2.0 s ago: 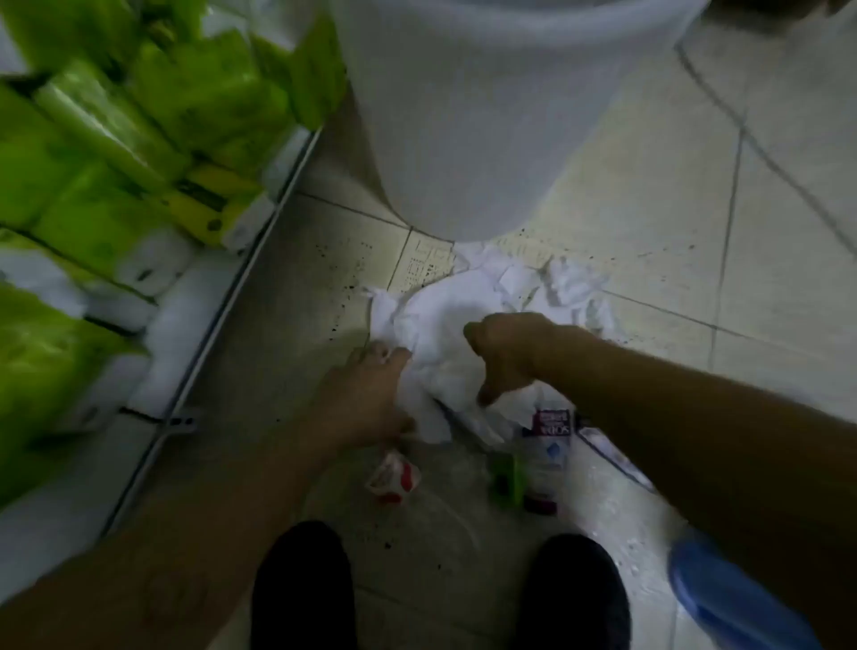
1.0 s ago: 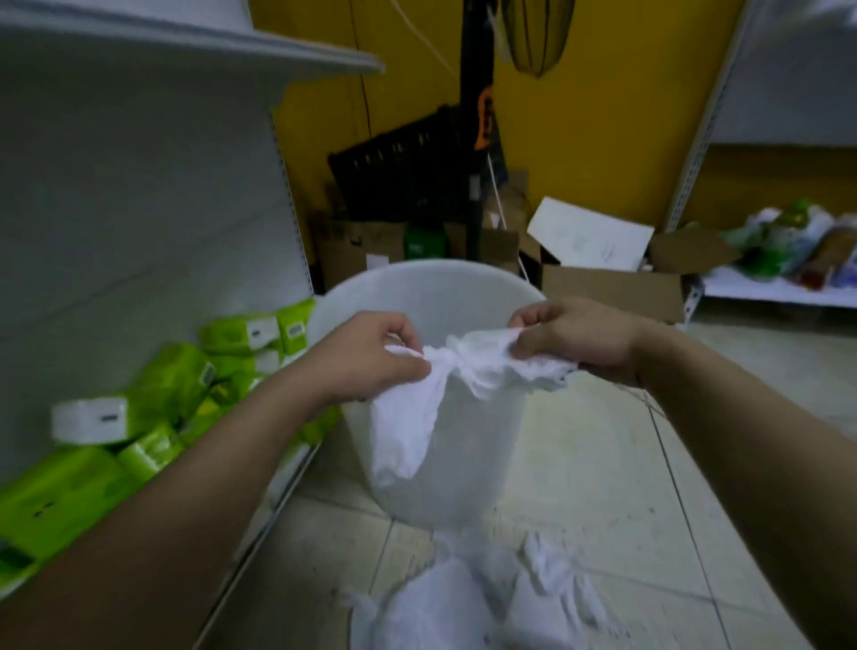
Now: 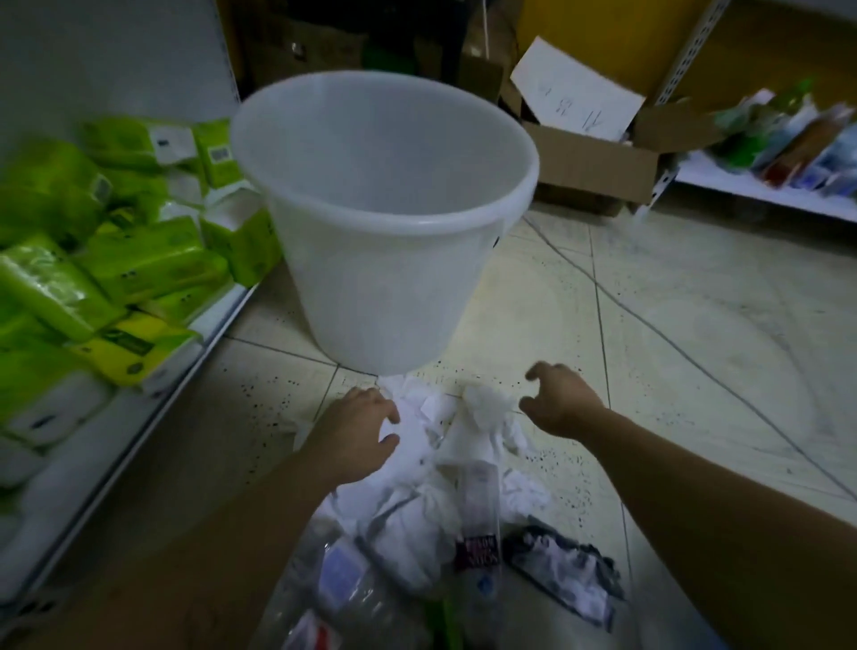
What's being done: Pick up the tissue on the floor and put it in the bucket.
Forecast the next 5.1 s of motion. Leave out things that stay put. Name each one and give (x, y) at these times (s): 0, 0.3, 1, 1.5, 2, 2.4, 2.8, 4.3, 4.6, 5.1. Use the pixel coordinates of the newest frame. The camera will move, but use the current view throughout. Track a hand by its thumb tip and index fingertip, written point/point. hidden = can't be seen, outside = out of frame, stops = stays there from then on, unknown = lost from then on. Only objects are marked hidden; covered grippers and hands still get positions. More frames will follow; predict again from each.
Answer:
white tissue piece: (415, 399) (415, 399) (404, 399) (422, 159) (377, 185) hidden hidden hidden hidden hidden
thin white tissue: (475, 426) (468, 419) (451, 404) (524, 75) (428, 172) hidden hidden hidden hidden hidden
large white tissue: (388, 462) (388, 462) (388, 462) (388, 462) (388, 462) (388, 462) (388, 462) (404, 157) hidden hidden
small crumpled tissue: (509, 429) (509, 429) (509, 429) (509, 429) (509, 429) (509, 429) (509, 429) (509, 429) (509, 429) (511, 402)
left hand: (400, 430)/(398, 415) (369, 470)/(364, 420) (392, 394)/(380, 405) (407, 97)/(394, 103) (376, 197)/(358, 168) (455, 335)/(451, 323) (419, 453)/(417, 420) (397, 181)/(364, 135) (469, 309)/(466, 290) (417, 446)/(414, 430)
right hand: (521, 398)/(531, 375) (437, 455)/(439, 440) (466, 404)/(470, 399) (552, 90)/(511, 77) (412, 188)/(409, 169) (563, 207)/(554, 179) (495, 432)/(488, 410) (455, 200)/(457, 152) (559, 263)/(566, 228) (501, 437)/(497, 413)

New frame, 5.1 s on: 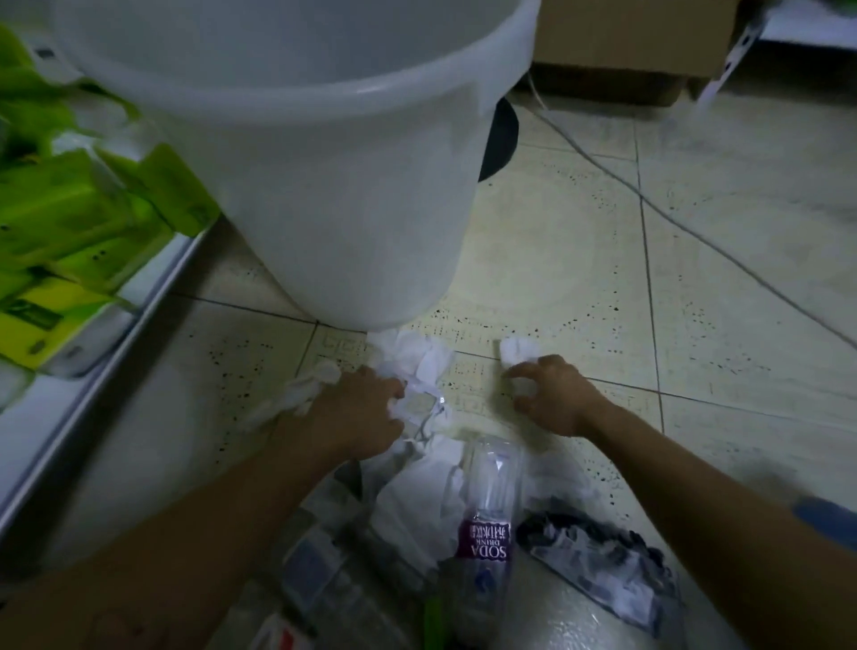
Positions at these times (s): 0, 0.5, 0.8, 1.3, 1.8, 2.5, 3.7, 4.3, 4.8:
small crumpled tissue: (518, 359) (503, 370) (499, 311) outside hidden hidden hidden hidden hidden
clear plastic grid frame: (418, 410) (417, 408) (405, 340) outside hidden hidden hidden hidden hidden
crumpled white tissue: (411, 357) (411, 357) (441, 359) (363, 380) (363, 380) (363, 380) (408, 366) hidden hidden
twisted white tissue: (292, 395) (292, 395) (292, 395) (292, 395) (292, 395) hidden (365, 360) outside hidden
left hand: (404, 417)/(403, 396) (395, 404)/(400, 402) (385, 314)/(401, 315) outside (307, 34)/outside (377, 348)/(381, 320) (353, 367)/(374, 339) outside (274, 41)/outside
right hand: (510, 400)/(507, 369) (509, 401)/(504, 402) (509, 319)/(492, 309) outside (426, 20)/outside (522, 345)/(521, 298) (483, 383)/(482, 387) outside (340, 58)/(331, 13)

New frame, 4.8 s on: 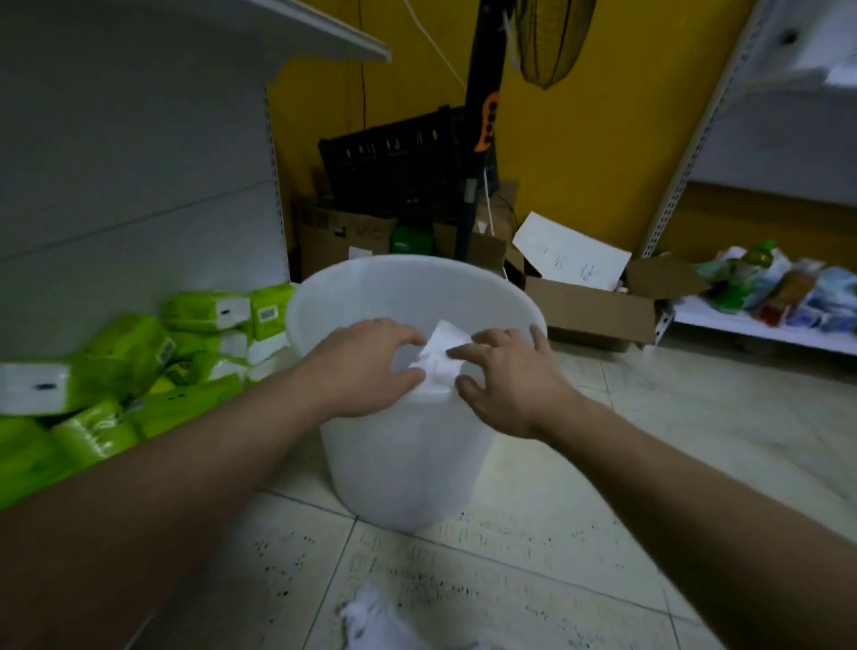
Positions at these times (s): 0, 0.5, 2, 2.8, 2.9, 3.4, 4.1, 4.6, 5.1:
wrinkled white tissue: (375, 622) (375, 622) (485, 497) (455, 359) hidden hidden hidden hidden hidden
white tissue sheet: outside outside (525, 562) (541, 566) (541, 566) (541, 566) (511, 555) (517, 559) (507, 586)
tiny tissue wad: hidden hidden (558, 452) (558, 452) (558, 452) (558, 452) (558, 452) (553, 456) (573, 565)
left hand: (425, 368)/(425, 334) (432, 568)/(435, 533) (478, 468)/(473, 468) (438, 347)/(421, 314) (473, 353)/(466, 336) (540, 541)/(543, 510) (508, 583)/(527, 547) (506, 579)/(524, 546) (494, 561)/(505, 563)
right hand: (454, 375)/(445, 347) (493, 640)/(470, 540) (559, 549)/(533, 546) (495, 345)/(480, 298) (534, 364)/(523, 316) (590, 576)/(575, 542) (562, 532)/(550, 518) (548, 497)/(554, 472) (575, 594)/(572, 585)

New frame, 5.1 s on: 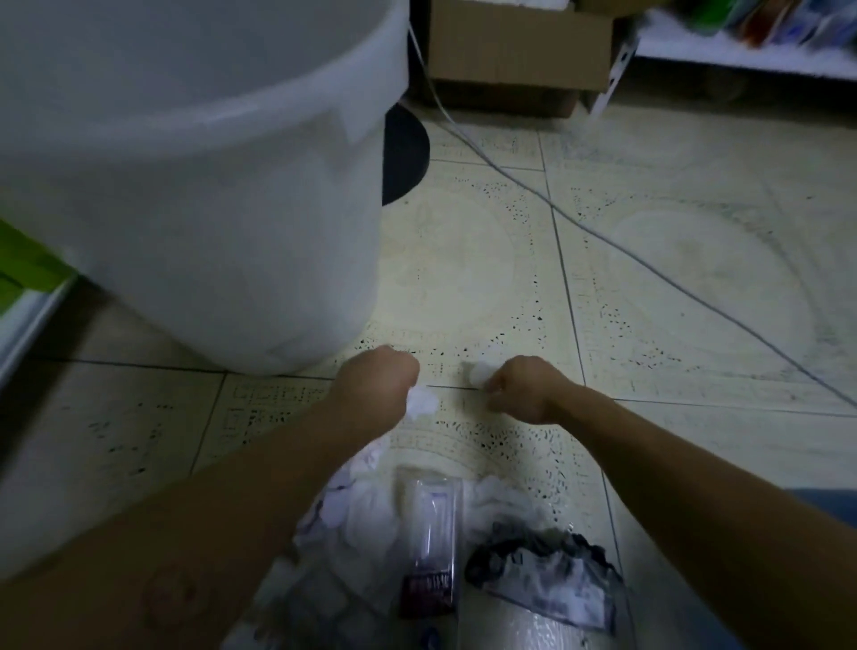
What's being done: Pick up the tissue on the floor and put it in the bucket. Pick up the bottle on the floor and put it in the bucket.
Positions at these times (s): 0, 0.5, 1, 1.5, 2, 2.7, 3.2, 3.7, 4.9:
white tissue sheet: (419, 401) outside hidden hidden hidden hidden hidden hidden hidden
tiny tissue wad: (483, 373) outside hidden hidden hidden hidden hidden hidden hidden
crumpled paper ball: (335, 503) (335, 503) (335, 503) (336, 488) (337, 473) (356, 134) outside hidden hidden
soda bottle with purple label: (431, 570) (431, 570) (431, 570) (431, 570) (414, 619) (486, 315) outside hidden hidden
soft white tissue: hidden hidden (363, 498) (363, 498) (363, 498) (363, 498) (363, 498) (363, 498) (366, 474)
small white tissue scrap: (506, 505) (506, 505) (506, 505) (506, 505) (506, 505) (506, 505) (506, 505) (506, 505) (442, 438)
left hand: (387, 388)/(404, 385) outside (75, 162)/(86, 104) (355, 500)/(346, 441) (328, 492)/(331, 455) (397, 200)/(366, 86) outside (241, 192)/(225, 52) (358, 447)/(380, 426)
right hand: (489, 398)/(489, 388) (399, 28)/(380, 15) (256, 138)/(237, 67) (425, 539)/(429, 455) (375, 570)/(416, 456) (464, 225)/(548, 5) outside (379, 166)/(387, 15) (453, 443)/(459, 477)

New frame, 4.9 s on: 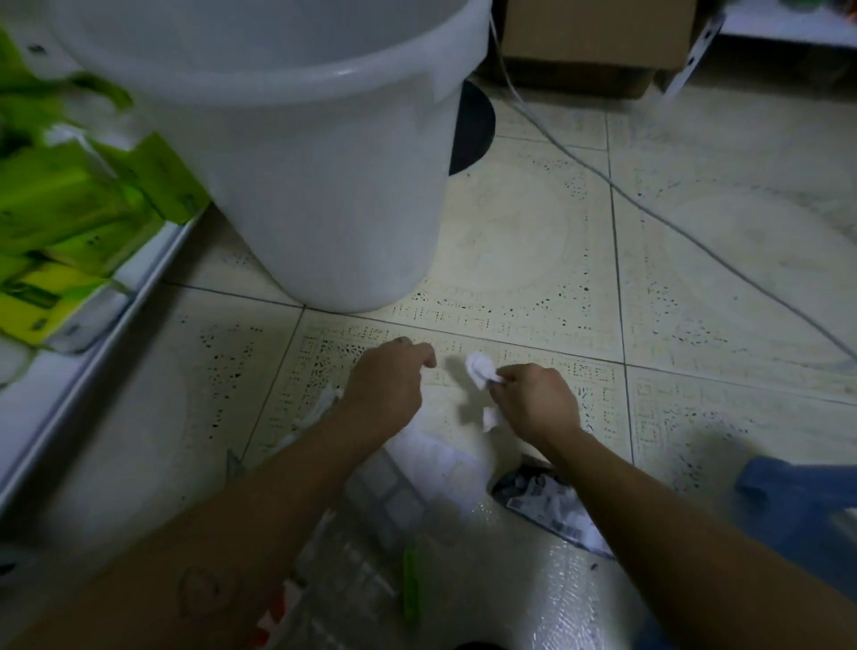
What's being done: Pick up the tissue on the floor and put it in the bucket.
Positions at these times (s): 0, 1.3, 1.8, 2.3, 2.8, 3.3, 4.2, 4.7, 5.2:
small white tissue scrap: (483, 375) (469, 285) (469, 285) (464, 281) (418, 364) (439, 273) hidden hidden hidden
small torn tissue: (322, 401) (322, 401) (322, 401) (322, 401) (326, 399) (369, 242) hidden hidden hidden
small folded tissue: (308, 451) (308, 451) (308, 451) (308, 451) (308, 451) (308, 451) (308, 451) (308, 451) (322, 440)
left hand: (412, 369)/(431, 354) (285, 22)/outside (426, 320)/(432, 307) (322, 420)/(305, 386) (313, 394)/(310, 398) (341, 228)/(345, 229) (238, 62)/(226, 39) (319, 382)/(315, 355) (328, 468)/(311, 411)
right hand: (492, 377)/(496, 405) (419, 3)/outside (480, 315)/(479, 280) (451, 336)/(458, 299) (429, 376)/(427, 387) (437, 265)/(428, 271) (353, 101)/(362, 23) (386, 341)/(384, 301) (384, 489)/(402, 478)

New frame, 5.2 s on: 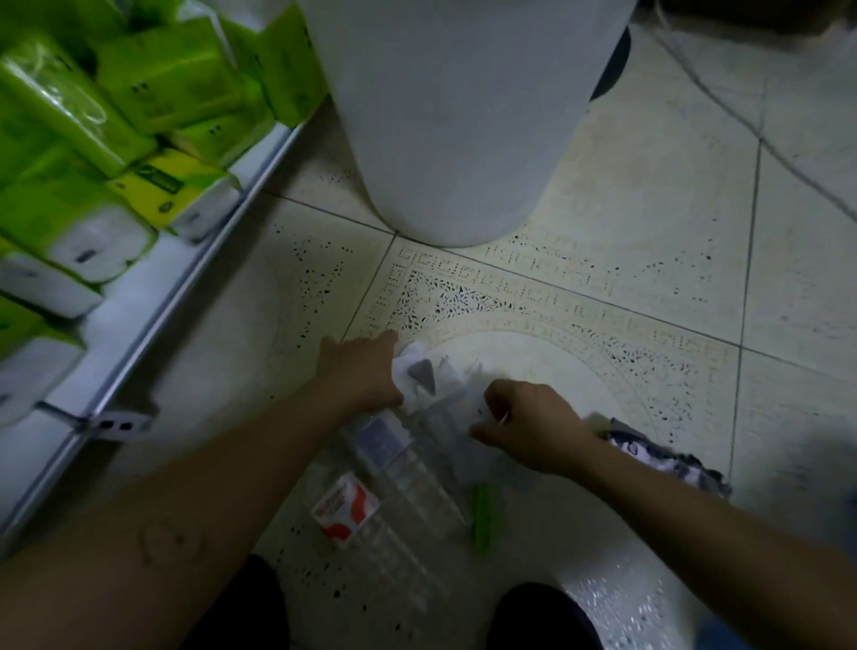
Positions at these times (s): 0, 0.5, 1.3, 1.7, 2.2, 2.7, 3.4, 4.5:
small folded tissue: (407, 369) (401, 349) outside outside hidden hidden hidden hidden
clear plastic compartment tray: (469, 429) (491, 427) outside hidden hidden hidden hidden hidden
gray triangular scrap: (423, 375) (423, 375) (423, 375) (423, 375) (423, 375) (448, 360) (463, 348) (543, 283)
white tissue with clear plastic lid: (515, 406) (515, 406) (515, 406) (515, 406) (515, 406) (475, 420) (483, 417) (549, 379)
left hand: (411, 396)/(398, 340) (398, 340)/(386, 322) outside outside (497, 276)/(495, 256) (449, 373)/(434, 355) (464, 356)/(450, 344) (531, 299)/(526, 276)
right hand: (468, 426)/(488, 419) (510, 385)/(512, 398) outside outside (563, 303)/(574, 263) (507, 400)/(524, 357) (527, 395)/(533, 397) (606, 350)/(575, 360)

